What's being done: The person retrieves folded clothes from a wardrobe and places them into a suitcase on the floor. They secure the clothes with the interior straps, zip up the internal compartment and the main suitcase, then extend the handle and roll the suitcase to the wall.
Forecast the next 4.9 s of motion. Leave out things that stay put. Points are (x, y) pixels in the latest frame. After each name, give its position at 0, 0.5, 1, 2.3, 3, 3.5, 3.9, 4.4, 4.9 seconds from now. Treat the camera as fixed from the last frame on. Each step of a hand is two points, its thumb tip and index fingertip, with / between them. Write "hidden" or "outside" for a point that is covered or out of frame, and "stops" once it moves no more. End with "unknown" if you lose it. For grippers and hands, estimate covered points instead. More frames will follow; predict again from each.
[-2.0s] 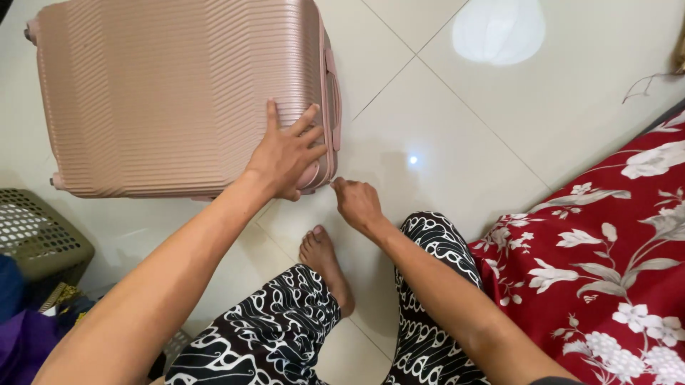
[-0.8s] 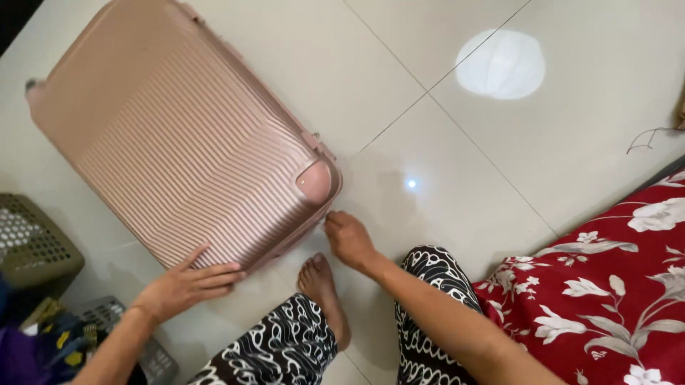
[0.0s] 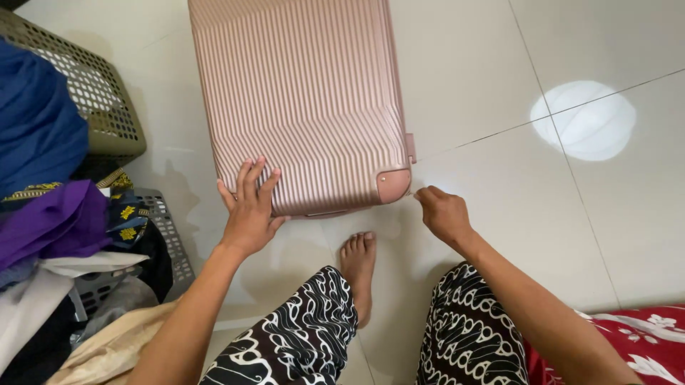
rose-gold hard-shell suitcase: (300, 88) (296, 82) (292, 82) (305, 75) outside outside outside outside outside
left hand: (286, 220)/(276, 172) (294, 218)/(278, 171) (265, 198)/(214, 177) (221, 70)/(126, 16) outside outside outside outside outside
right hand: (417, 196)/(417, 197) (427, 162)/(432, 157) (331, 228)/(322, 207) (349, 169)/(358, 157) outside outside outside outside outside

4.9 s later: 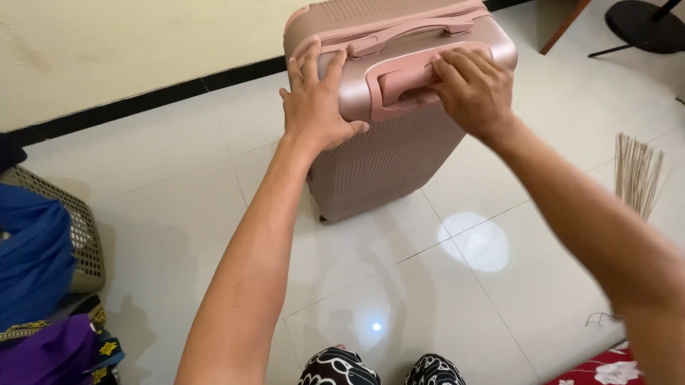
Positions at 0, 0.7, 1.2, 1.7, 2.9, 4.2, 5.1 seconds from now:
rose-gold hard-shell suitcase: (387, 112) (392, 112) (390, 105) (409, 5) outside outside outside
left hand: (362, 132)/(339, 48) (363, 136)/(342, 57) (373, 165)/(338, 89) outside (337, 21)/(308, 87) outside outside
right hand: (429, 77)/(440, 60) outside outside outside outside outside outside

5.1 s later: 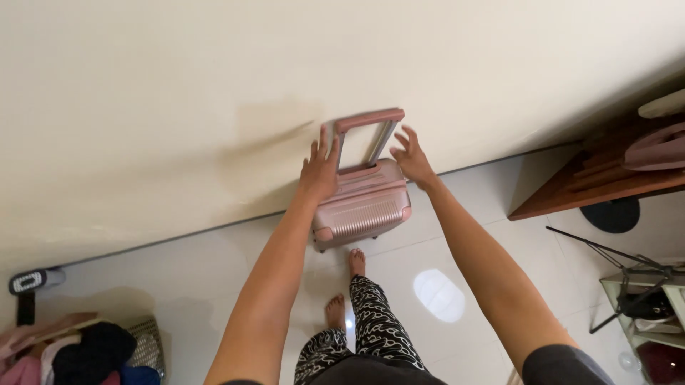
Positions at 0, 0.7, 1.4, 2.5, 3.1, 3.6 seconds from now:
left hand: (331, 177)/(334, 138) (319, 332)/(309, 326) outside outside outside outside
right hand: (394, 151)/(403, 127) (408, 288)/(401, 289) outside/(542, 379) outside outside outside

